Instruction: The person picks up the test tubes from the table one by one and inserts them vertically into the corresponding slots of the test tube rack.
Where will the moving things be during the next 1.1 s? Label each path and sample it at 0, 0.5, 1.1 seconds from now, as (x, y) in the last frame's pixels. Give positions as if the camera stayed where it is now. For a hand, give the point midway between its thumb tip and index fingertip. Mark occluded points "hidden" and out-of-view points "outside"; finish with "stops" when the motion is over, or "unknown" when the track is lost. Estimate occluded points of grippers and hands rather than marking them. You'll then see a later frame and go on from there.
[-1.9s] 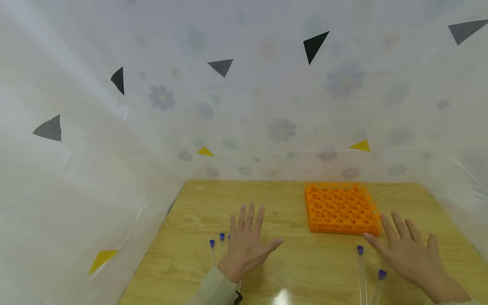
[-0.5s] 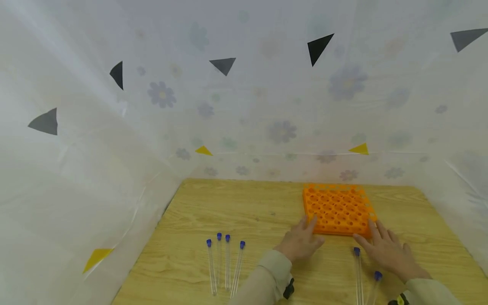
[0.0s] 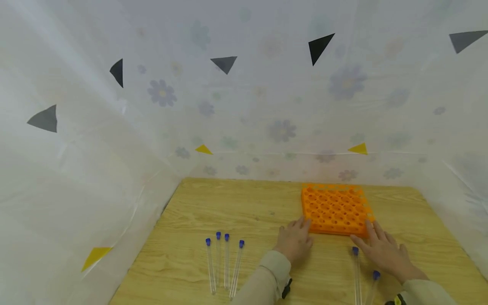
orange test tube rack: (336, 209) (329, 209) (319, 209)
left hand: (315, 229) (305, 229) (292, 228)
right hand: (363, 228) (354, 229) (340, 230)

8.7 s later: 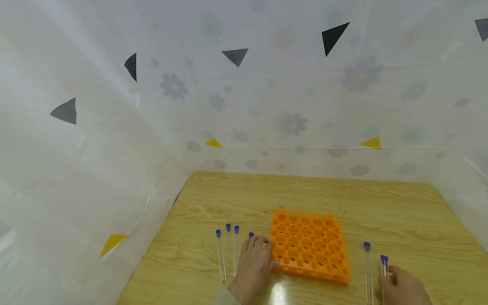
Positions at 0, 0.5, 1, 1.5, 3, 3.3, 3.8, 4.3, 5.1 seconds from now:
clear test tube with blue cap: (385, 282) (377, 268) (371, 257) (360, 253) (348, 264) stops
right hand: (386, 276) (376, 255) (370, 245) (361, 246) (349, 260) (349, 264) (357, 264) (372, 263) (368, 262)

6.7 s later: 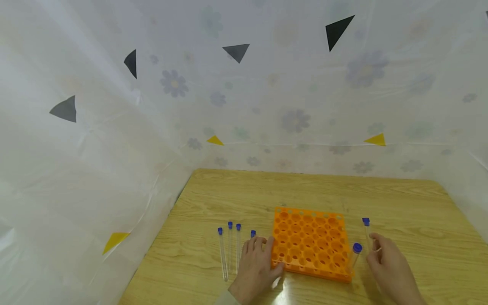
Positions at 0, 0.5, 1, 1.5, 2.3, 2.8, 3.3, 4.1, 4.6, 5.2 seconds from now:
clear test tube with blue cap: (371, 249) (368, 237) (359, 233) (355, 237) (347, 246) stops
right hand: (373, 244) (373, 231) (363, 232) (359, 238) (355, 245) (352, 248) (357, 257) (343, 266) stops

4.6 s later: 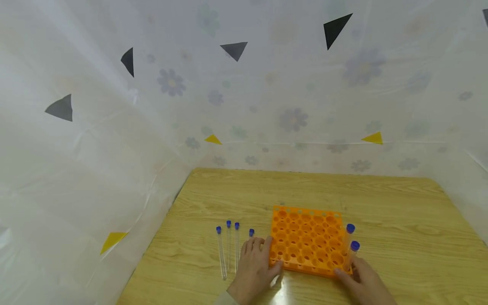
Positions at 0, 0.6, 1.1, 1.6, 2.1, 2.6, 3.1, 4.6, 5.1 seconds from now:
clear test tube with blue cap: (252, 235) (252, 235) (252, 235) (252, 235) (252, 235) (252, 235) (254, 247) (266, 231) (283, 224)
left hand: (280, 251) (280, 249) (271, 236) (263, 236) (259, 242) (254, 249) (255, 248) (270, 230) (286, 224)

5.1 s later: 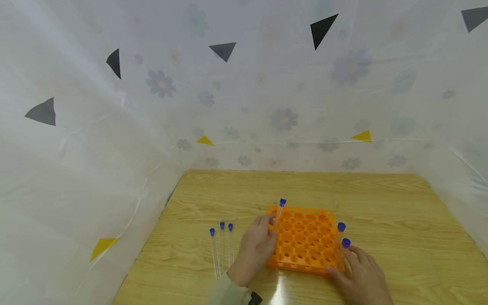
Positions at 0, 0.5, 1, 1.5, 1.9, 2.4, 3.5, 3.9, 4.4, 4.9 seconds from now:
clear test tube with blue cap: (274, 225) (294, 218) (313, 214) (326, 216) (329, 220) (330, 224) (334, 226) stops
left hand: (279, 224) (298, 219) (318, 213) (334, 214) (338, 217) (338, 222) (336, 224) (314, 217) (280, 212) (247, 218)

